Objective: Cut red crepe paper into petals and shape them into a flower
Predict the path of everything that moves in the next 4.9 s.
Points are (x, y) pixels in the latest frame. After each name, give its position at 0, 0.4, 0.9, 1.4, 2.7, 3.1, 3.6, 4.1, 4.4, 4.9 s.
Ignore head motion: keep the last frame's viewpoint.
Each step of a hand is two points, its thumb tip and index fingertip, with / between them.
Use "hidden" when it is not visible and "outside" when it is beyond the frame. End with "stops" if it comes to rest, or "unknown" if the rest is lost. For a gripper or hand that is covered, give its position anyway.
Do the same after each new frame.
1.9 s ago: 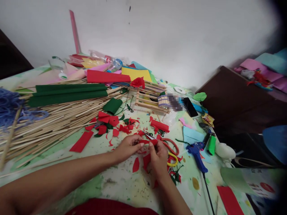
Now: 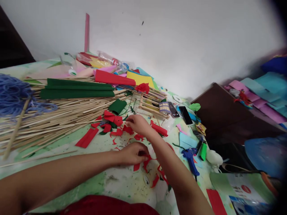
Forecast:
red crepe paper petal piece: (144, 155) (145, 155) (145, 136) (145, 138) (145, 136) (144, 139) (144, 136) (144, 136) (143, 138) (146, 139)
small red crepe paper petal: (128, 128) (130, 130) (154, 122) (149, 136) (149, 135) (149, 136) (151, 135) (153, 135) (151, 135) (150, 139)
left hand: (147, 159)/(148, 160) (145, 160)/(148, 162) (147, 140)/(144, 140) (148, 140)/(146, 139) (149, 142)/(147, 144) (147, 143)/(147, 142) (144, 138)/(143, 135) (145, 141)/(147, 133) (146, 141)/(147, 133) (145, 141)/(149, 139)
right hand: (127, 124)/(125, 125) (132, 129)/(129, 129) (155, 122)/(154, 123) (151, 135)/(152, 135) (148, 138)/(147, 140) (148, 138)/(147, 140) (149, 137)/(148, 139) (150, 136)/(149, 139) (149, 137)/(148, 139) (148, 139)/(148, 139)

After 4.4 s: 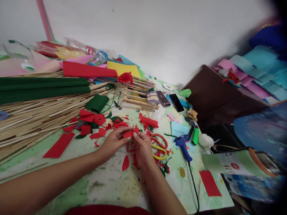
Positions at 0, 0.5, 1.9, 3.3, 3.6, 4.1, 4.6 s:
left hand: (132, 137)/(133, 128) (130, 138)/(134, 135) (131, 133)/(130, 133) (133, 135)/(131, 134) (133, 133)/(131, 134) (130, 138)/(128, 141) (130, 137)/(126, 139)

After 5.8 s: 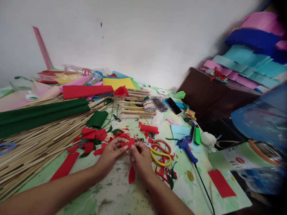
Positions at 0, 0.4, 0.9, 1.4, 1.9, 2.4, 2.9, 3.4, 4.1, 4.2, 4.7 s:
left hand: (129, 146)/(125, 142) (129, 147)/(127, 140) (129, 146)/(126, 140) (129, 146)/(126, 139) (128, 146)/(126, 139) (127, 145)/(124, 136) (126, 142)/(122, 134) (126, 147)/(122, 137) (127, 148)/(123, 139) (128, 149)/(123, 139) (124, 146)/(122, 137)
right hand: (133, 145)/(131, 148) (132, 147)/(132, 149) (132, 147)/(131, 149) (132, 148)/(131, 151) (131, 149)/(130, 152) (133, 147)/(133, 147) (131, 182)/(128, 177) (128, 148)/(127, 151) (128, 151)/(126, 153) (128, 152)/(125, 152) (133, 149)/(131, 153)

